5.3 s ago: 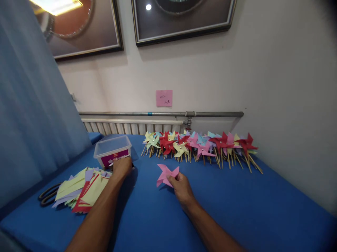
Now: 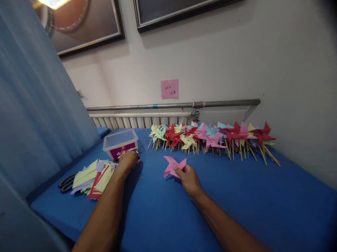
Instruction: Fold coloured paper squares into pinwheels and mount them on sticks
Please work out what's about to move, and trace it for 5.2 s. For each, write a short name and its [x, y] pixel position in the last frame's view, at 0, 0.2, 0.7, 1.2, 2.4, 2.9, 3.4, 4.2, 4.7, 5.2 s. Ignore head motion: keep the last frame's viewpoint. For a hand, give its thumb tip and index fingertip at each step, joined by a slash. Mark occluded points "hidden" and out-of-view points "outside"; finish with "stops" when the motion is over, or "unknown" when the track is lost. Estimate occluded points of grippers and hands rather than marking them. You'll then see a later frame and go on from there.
left hand: [136, 159]/[136, 160] [135, 161]/[136, 162] [132, 159]/[132, 160] [132, 157]/[132, 159] [156, 169]/[160, 171] [153, 169]/[156, 171] [169, 165]/[172, 167] [173, 166]/[174, 166] [172, 164]/[169, 162] [174, 165]/[168, 169]

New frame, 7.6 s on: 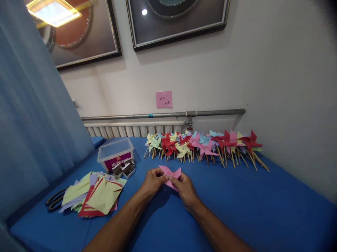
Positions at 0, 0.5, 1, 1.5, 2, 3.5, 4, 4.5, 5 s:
pink paper pinwheel: [171, 176] [171, 176] [170, 176] [171, 177] [171, 176] [169, 179] [170, 176] [181, 172] [183, 172]
thin wooden stick: hidden hidden hidden hidden hidden hidden hidden [158, 175] [166, 172]

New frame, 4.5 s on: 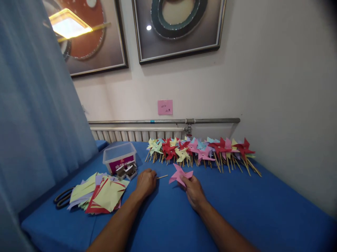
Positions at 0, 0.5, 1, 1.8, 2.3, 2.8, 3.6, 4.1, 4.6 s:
thin wooden stick: [159, 178] [166, 175] [162, 175] [167, 183] [167, 184] [167, 184] [167, 184] stops
left hand: [156, 177]/[156, 178] [165, 176]/[165, 178] [166, 173]/[163, 173] [171, 184]/[170, 186] [170, 184]/[171, 184] [170, 185]/[170, 186] [171, 185]/[170, 187] [170, 185]/[170, 187] [169, 187]/[168, 190]
right hand: [179, 174]/[181, 175] [181, 173]/[184, 175] [178, 173]/[181, 175] [174, 176]/[174, 177] stops

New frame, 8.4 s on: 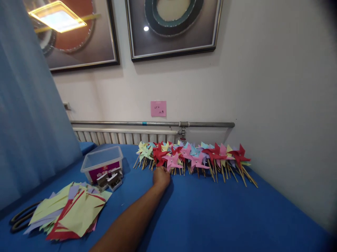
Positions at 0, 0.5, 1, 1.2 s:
left hand: [169, 173]/[169, 173] [168, 175]/[168, 172] [129, 189]/[132, 191] [104, 213]/[108, 213]

